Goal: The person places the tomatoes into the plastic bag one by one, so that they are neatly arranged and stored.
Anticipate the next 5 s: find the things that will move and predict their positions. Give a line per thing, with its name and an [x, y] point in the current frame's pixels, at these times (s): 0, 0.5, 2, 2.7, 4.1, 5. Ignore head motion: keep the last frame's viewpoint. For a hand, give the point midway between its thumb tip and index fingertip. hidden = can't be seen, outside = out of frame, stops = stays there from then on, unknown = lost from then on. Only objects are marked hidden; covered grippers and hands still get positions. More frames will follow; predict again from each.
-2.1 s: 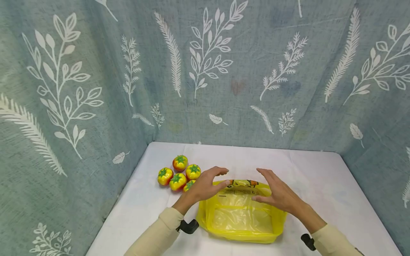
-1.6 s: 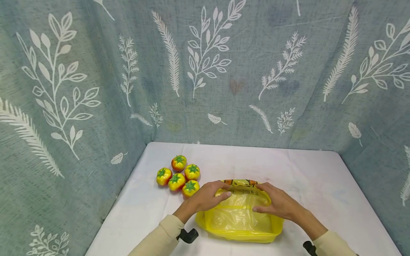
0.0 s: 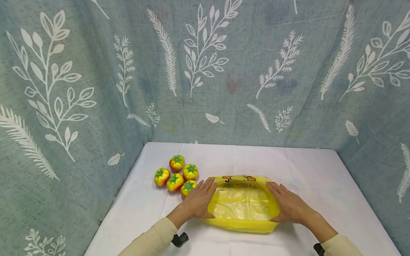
left hand: [209, 199] [208, 198] [212, 197] [209, 196] [209, 193] [169, 180]

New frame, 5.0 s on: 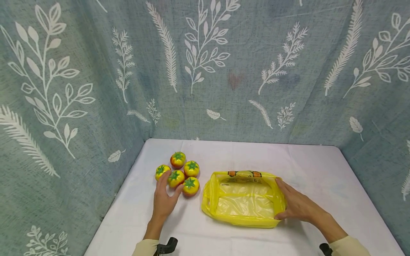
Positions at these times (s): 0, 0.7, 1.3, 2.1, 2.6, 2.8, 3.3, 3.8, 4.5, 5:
yellow-red tomato: [163, 173] [163, 173] [163, 173] [163, 173] [163, 173] [164, 173] [163, 173] [163, 168] [188, 159] [205, 162]
left hand: [169, 178] [142, 167] [145, 164] [151, 163] [157, 166] [158, 167] [157, 168] [157, 162] [182, 155] [199, 158]

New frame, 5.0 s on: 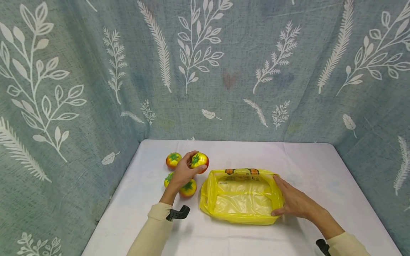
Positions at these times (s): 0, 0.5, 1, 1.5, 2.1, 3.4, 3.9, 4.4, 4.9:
yellow-red tomato: [200, 162] [220, 164] [237, 171] [251, 177] [263, 185] stops
left hand: [195, 158] [216, 161] [234, 168] [248, 174] [260, 183] stops

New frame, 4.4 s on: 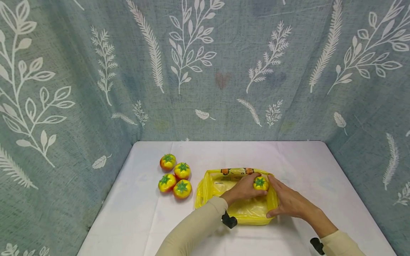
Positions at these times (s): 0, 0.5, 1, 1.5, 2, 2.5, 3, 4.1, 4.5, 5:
left hand: [256, 183] [255, 184] [254, 183] [253, 184] [250, 188] [245, 184] [233, 172] [190, 149] [178, 147] [163, 149]

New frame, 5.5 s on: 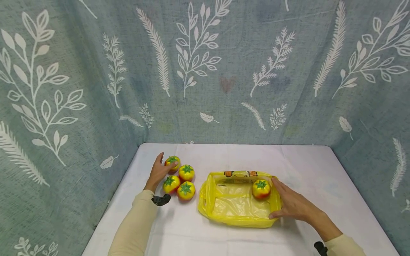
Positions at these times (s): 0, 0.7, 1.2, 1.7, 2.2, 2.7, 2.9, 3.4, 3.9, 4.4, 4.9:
yellow-red tomato: [172, 164] [172, 163] [173, 164] [173, 164] [172, 163] [174, 158] [180, 155] [195, 152] [218, 159] [236, 176] [248, 188]
left hand: [162, 157] [164, 162] [163, 164] [164, 163] [163, 162] [165, 157] [170, 154] [187, 150] [209, 158] [227, 173] [240, 185]

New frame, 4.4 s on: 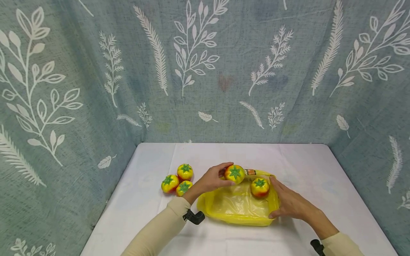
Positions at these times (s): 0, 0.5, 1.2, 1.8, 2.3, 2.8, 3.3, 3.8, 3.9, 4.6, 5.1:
yellow-red tomato: [234, 175] [247, 187] [259, 197] [263, 201] [266, 204] [265, 205] [264, 208] stops
left hand: [226, 172] [239, 183] [251, 195] [256, 197] [258, 201] [257, 203] [257, 206] [256, 206] [256, 206] [253, 202] [249, 197]

